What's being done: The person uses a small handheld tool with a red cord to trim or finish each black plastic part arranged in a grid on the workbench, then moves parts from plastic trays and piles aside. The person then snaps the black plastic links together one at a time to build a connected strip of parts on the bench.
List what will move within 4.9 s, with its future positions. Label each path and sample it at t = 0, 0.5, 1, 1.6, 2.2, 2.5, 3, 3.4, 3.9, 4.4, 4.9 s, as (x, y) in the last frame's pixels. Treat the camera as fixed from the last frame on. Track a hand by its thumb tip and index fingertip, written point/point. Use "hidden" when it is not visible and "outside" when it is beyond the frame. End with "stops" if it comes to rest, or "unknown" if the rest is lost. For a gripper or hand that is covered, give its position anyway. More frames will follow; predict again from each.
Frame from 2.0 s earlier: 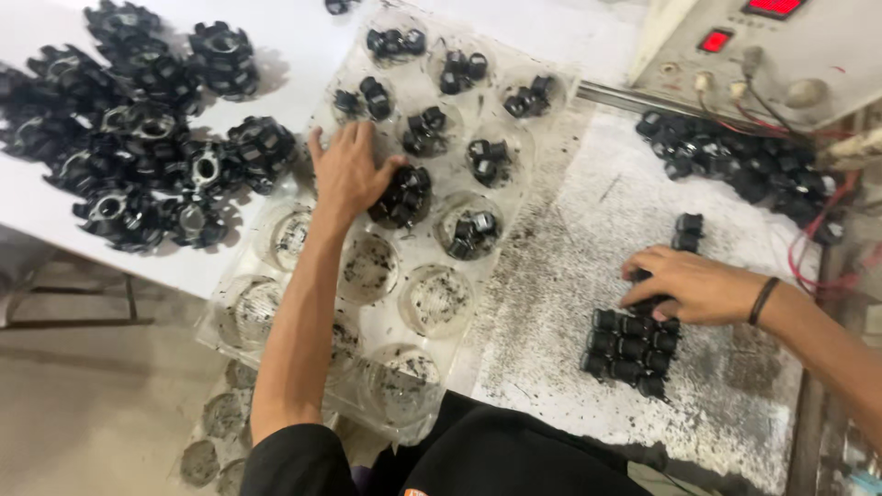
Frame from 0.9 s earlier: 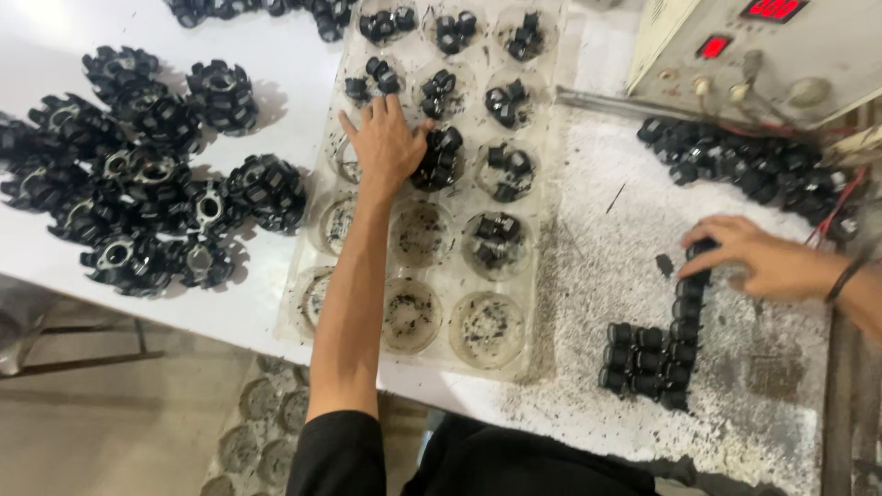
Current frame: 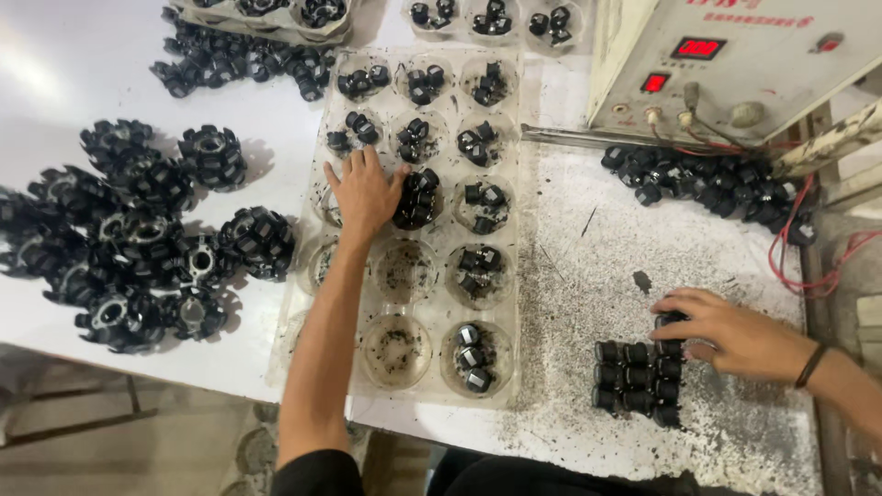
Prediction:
clear plastic tray: (409, 220) (409, 220) (409, 220) (409, 220) (409, 220) (409, 220) (409, 220) (409, 220) (409, 220) (412, 221) (409, 197)
bunch of black plastic parts: (670, 331) (433, 269) (400, 272) (400, 272) (400, 272) (400, 272) (400, 272) (400, 272) (400, 272) (399, 271) (391, 242)
bunch of black plastic parts: (606, 376) (606, 376) (606, 376) (615, 372) (340, 261) (333, 273) (333, 273) (333, 273) (333, 273) (335, 275) (320, 225)
bunch of black plastic parts: (667, 391) (667, 391) (667, 391) (708, 374) (593, 302) (389, 340) (400, 344) (400, 344) (400, 344) (393, 349) (372, 331)
bunch of black plastic parts: (637, 378) (637, 378) (637, 378) (637, 378) (637, 378) (637, 378) (649, 339) (504, 316) (322, 339) (317, 347) (273, 304)
left hand: (405, 168)/(370, 152) (395, 172)/(366, 142) (395, 179)/(371, 148) (629, 425)/(646, 369) (358, 260)/(347, 251) (323, 285)/(311, 264) (361, 419)/(346, 409) (395, 403)/(376, 389) (395, 391)/(366, 378) (387, 386)/(360, 347) (352, 396)/(321, 324)
right hand: (693, 347)/(650, 328) (453, 286)/(434, 273) (665, 400)/(643, 325) (684, 390)/(697, 353) (579, 327)/(576, 309) (409, 378)/(388, 347) (632, 359)/(639, 338) (501, 321)/(511, 319) (357, 239)/(343, 243) (485, 23)/(510, 29) outside

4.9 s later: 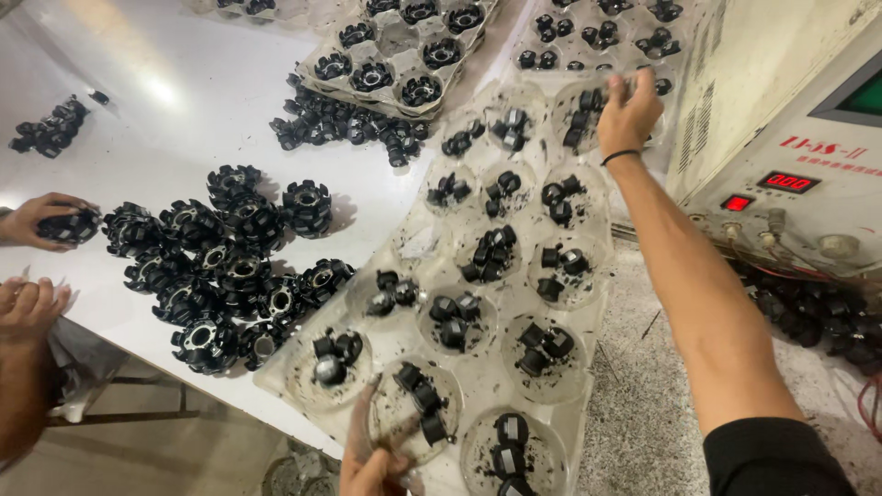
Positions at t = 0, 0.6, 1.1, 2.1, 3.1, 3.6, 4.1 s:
clear plastic tray: (475, 276) (515, 82) (528, 82) (597, 48) stops
bunch of black plastic parts: (543, 349) (509, 149) (514, 135) hidden hidden hidden hidden
bunch of black plastic parts: (511, 457) (438, 181) (449, 162) hidden hidden hidden hidden
bunch of black plastic parts: (453, 318) (470, 97) (483, 89) hidden hidden hidden hidden
bunch of black plastic parts: (391, 292) (442, 49) (459, 47) hidden hidden hidden hidden
bunch of black plastic parts: (422, 401) (425, 104) (435, 103) hidden hidden hidden hidden
bunch of black plastic parts: (335, 355) (381, 55) (408, 68) hidden hidden hidden hidden
pile of small black plastic parts: (345, 121) (345, 121) (345, 121) (345, 121) (368, 135) (398, 181) (410, 173)
left hand: (392, 462)/(373, 380) (381, 110)/(388, 100) (410, 96)/(419, 76) (503, 149)/(489, 133) (313, 95)/(306, 75) (337, 102)/(321, 88) (382, 112)/(377, 103)
right hand: (613, 65)/(627, 76) outside (641, 76)/(680, 65) (539, 204)/(535, 173) (449, 374)/(430, 345) (442, 364)/(425, 340) (435, 372)/(421, 328)

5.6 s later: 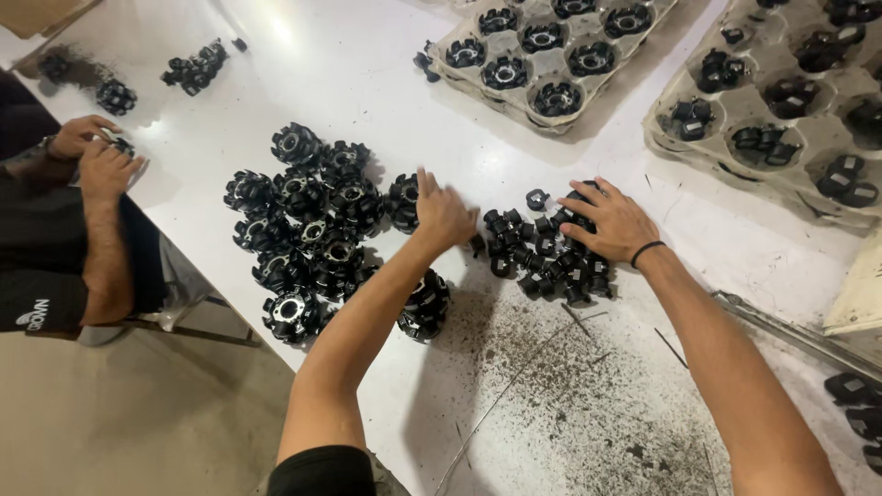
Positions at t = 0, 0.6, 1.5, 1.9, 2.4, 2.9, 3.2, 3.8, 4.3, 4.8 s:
pile of small black plastic parts: (549, 252) (549, 252) (567, 271) (602, 298) (606, 318) (845, 492) outside outside outside outside
left hand: (484, 210)/(452, 195) (386, 147)/(379, 145) (554, 230)/(527, 189) (555, 310)/(523, 259) (601, 346)/(559, 276) (811, 491)/(772, 375) (608, 248)/(576, 193) (843, 469)/(842, 404) (790, 447)/(792, 388) (605, 373)/(605, 338)
right hand: (563, 229)/(561, 202) (567, 240)/(570, 207) (558, 229)/(558, 183) (586, 256)/(577, 221) (598, 292)/(586, 257) (808, 434)/(796, 384) outside outside outside (710, 483)/(728, 448)

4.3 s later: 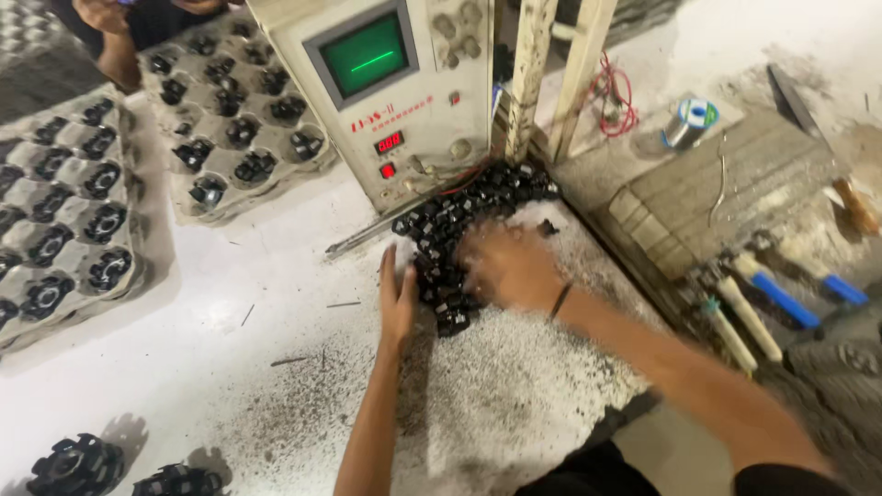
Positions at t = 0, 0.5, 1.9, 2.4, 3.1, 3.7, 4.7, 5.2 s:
pile of small black plastic parts: (448, 262) (482, 249) stops
small black plastic link: hidden hidden (448, 354) (436, 337) (436, 330) (428, 320) stops
small black plastic link: hidden hidden hidden (466, 337) (449, 343) (439, 334) stops
small black plastic link: hidden hidden hidden hidden hidden (467, 367) (445, 354) (443, 353)
left hand: (418, 275)/(396, 250) (347, 356)/(324, 341) (446, 367)/(435, 338) (453, 339)/(435, 333) (444, 342)/(449, 319) (441, 345)/(446, 314) (447, 366)/(446, 323) (455, 382)/(447, 325)
right hand: (485, 283)/(475, 256) (432, 331)/(422, 305) (467, 339)/(445, 323) (478, 351)/(464, 333) (464, 338)/(470, 339) (474, 364)/(469, 354) (462, 343)/(475, 347) (481, 392)/(485, 390)

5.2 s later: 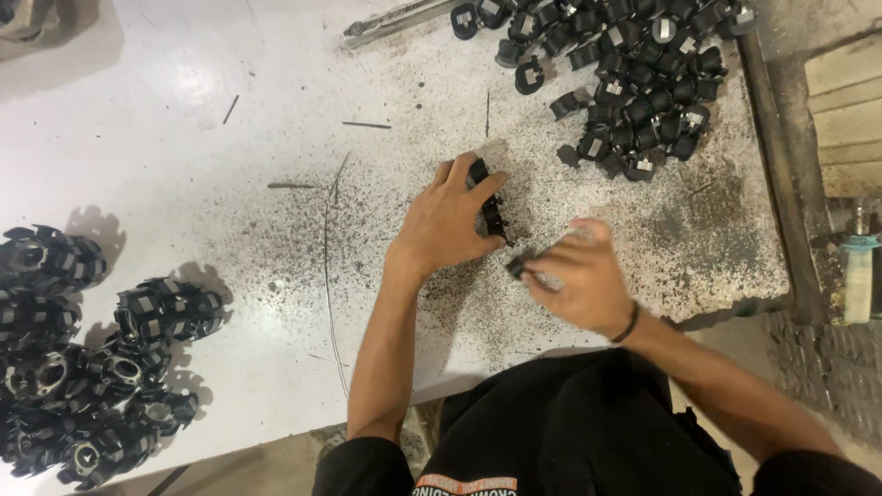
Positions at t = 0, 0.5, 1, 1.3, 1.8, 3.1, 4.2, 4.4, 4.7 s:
small black plastic link: (521, 266) (511, 262) (510, 257) (511, 257) (504, 254) stops
small black plastic link: hidden (555, 131) (541, 280) (523, 282) (517, 281) (520, 288) (510, 274) stops
small black plastic link: hidden hidden hidden hidden (554, 223) (526, 309) (525, 304) (514, 291) (514, 291)
small black plastic link: hidden hidden hidden hidden hidden (608, 165) (524, 319) stops
small black plastic link: hidden hidden hidden hidden hidden hidden (636, 170) (628, 176) (601, 226)
left hand: (496, 248)/(504, 177) (491, 247)/(491, 178) (498, 267)/(502, 256) (499, 266)/(502, 258) (512, 295)/(514, 280) (500, 297)/(510, 282) (507, 317)/(517, 302) (516, 328)/(523, 314) (520, 333)/(524, 321)
right hand: (523, 264)/(528, 262) (560, 130)/(539, 124) (536, 275)/(541, 272) (526, 246)/(540, 243) (555, 225)/(554, 206) (595, 186)/(619, 160) (576, 253)/(590, 245) (607, 173)/(635, 171) (595, 227)/(602, 216)

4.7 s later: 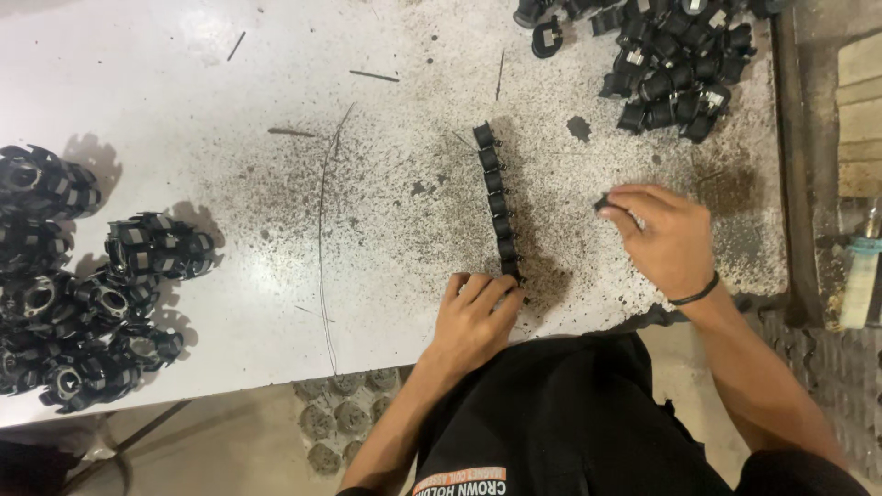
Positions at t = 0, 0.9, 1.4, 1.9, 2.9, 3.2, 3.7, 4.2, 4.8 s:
small black plastic link: (514, 287) (510, 268) stops
small black plastic link: (605, 204) (514, 287) stops
small black plastic link: hidden (541, 60) (504, 99) (506, 102) (504, 90) (506, 92) (504, 96) (505, 98) (510, 101)
small black plastic link: hidden (532, 5) (530, 5) (516, 127) (512, 117) (510, 117) (512, 124) stops
small black plastic link: hidden hidden hidden hidden (546, 161) (517, 144) stops
small black plastic link: hidden hidden hidden hidden hidden hidden (562, 143) (525, 174) (528, 172)
left hand: (511, 307)/(515, 295) (475, 111)/(476, 86) (477, 113)/(480, 85) (506, 103)/(518, 82) (512, 126)/(528, 91) (509, 128)/(527, 102) (517, 157)/(531, 96) (515, 157)/(532, 108) (530, 178)/(529, 156)
right hand: (599, 207)/(607, 196) (562, 72)/(554, 48) (531, 30)/outside (521, 144)/(530, 140) (556, 161)/(558, 155) (548, 127)/(551, 119) (584, 165)/(567, 141) (528, 182)/(539, 179) (595, 141)/(582, 128)

